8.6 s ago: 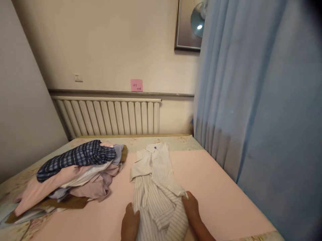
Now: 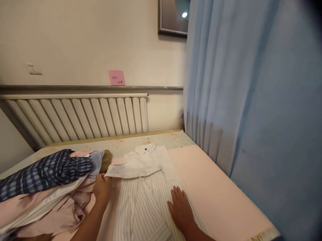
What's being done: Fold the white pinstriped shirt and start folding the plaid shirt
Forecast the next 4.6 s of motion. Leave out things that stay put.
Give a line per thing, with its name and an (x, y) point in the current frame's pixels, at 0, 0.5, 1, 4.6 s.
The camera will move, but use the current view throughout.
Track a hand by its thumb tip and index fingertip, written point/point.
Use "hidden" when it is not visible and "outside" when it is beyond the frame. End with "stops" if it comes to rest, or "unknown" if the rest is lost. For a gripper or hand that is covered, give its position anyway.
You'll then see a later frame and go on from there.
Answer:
white pinstriped shirt: hidden hidden (149, 195) (154, 208)
right hand: (170, 201)/(171, 190) (170, 201)/(171, 190) (171, 201)/(171, 190) (154, 224)/(153, 229)

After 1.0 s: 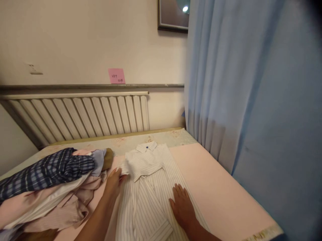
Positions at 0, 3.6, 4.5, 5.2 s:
white pinstriped shirt: (151, 193) (153, 210) (158, 212) (162, 206)
right hand: (172, 198)/(173, 188) (156, 221)/(155, 225) (173, 168)/(172, 167) (177, 133)/(176, 131)

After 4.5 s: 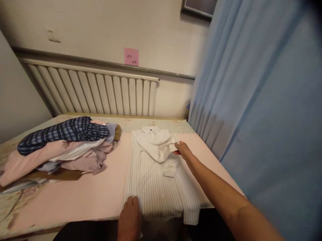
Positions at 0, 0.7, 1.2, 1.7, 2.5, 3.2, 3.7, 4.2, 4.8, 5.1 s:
white pinstriped shirt: (157, 174) (160, 171) (160, 171) (160, 170) (156, 167) (156, 168) (156, 168) (157, 167) stops
left hand: (132, 208)/(137, 204) (146, 202)/(149, 190) (150, 203)/(153, 193) (144, 197)/(146, 185) (139, 189)/(140, 179) (146, 176)/(146, 176) (144, 180)/(144, 170) (150, 180)/(151, 172) stops
right hand: (174, 144)/(173, 144) (182, 117)/(182, 116) (181, 110)/(180, 107) (178, 114)/(177, 114) (159, 178)/(156, 183) (158, 192)/(156, 186) (157, 195)/(152, 185) (173, 162)/(170, 159) (179, 156)/(177, 156) (188, 152)/(188, 152)

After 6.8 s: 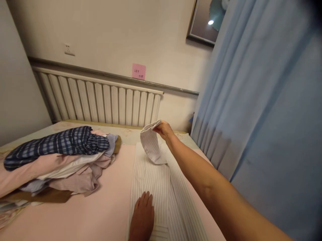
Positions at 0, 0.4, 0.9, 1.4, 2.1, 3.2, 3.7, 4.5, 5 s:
right hand: (156, 126)/(156, 124) (150, 142)/(150, 141) (163, 191)/(158, 196) (179, 200)/(173, 196) (172, 203)/(168, 195) (164, 206)/(162, 195) stops

